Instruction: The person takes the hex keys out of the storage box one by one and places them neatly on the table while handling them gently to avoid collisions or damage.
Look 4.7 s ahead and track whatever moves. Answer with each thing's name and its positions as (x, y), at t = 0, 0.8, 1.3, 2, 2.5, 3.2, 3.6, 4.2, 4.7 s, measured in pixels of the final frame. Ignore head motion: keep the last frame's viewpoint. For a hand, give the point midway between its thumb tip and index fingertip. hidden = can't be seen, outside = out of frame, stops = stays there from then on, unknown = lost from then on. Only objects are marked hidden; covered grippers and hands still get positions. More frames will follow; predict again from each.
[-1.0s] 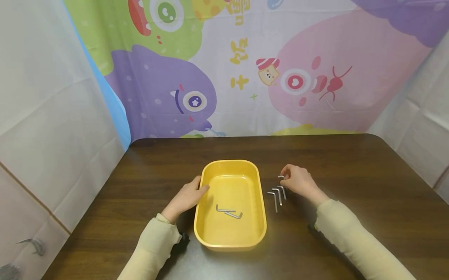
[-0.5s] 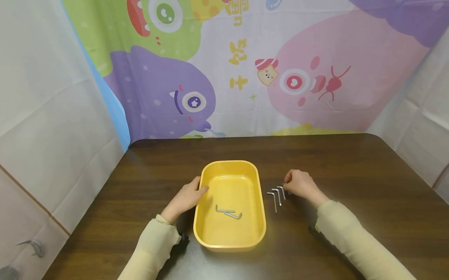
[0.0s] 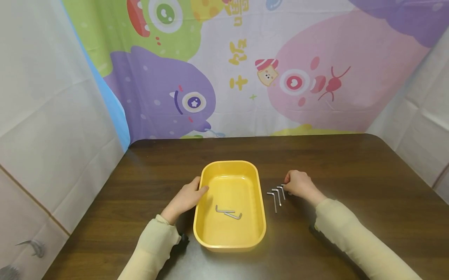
right hand: (280, 183) (282, 184) (282, 184) (268, 176) (253, 176) (235, 194) (235, 201) (237, 208) (238, 211)

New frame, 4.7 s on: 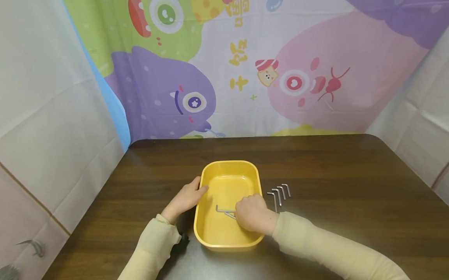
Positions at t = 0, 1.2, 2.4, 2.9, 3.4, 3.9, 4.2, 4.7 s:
silver hex key: (231, 215) (236, 227) (230, 223) (232, 209) (237, 204) (243, 199) (248, 194) (259, 186)
right hand: (239, 211) (237, 209) (234, 205) (234, 199) (238, 192) (242, 188) (244, 188) (257, 180)

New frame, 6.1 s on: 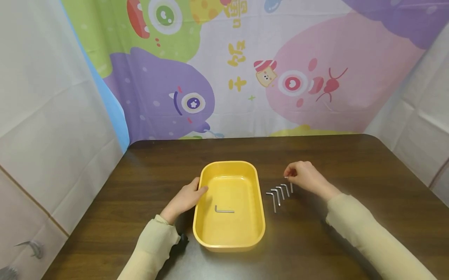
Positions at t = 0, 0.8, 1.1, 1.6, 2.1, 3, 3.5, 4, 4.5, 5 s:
silver hex key: (223, 212) (223, 212) (223, 212) (223, 212) (223, 212) (223, 212) (222, 213) (224, 215) (224, 214) (237, 190)
right hand: (282, 175) (283, 178) (283, 176) (271, 168) (245, 177) (226, 207) (227, 208) (230, 211) (229, 211) (242, 192)

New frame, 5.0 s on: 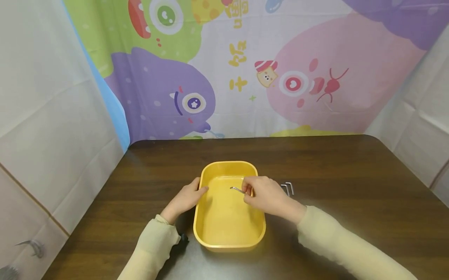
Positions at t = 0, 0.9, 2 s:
silver hex key: (238, 190) (285, 171) (295, 183)
right hand: (243, 192) (284, 176) (292, 187)

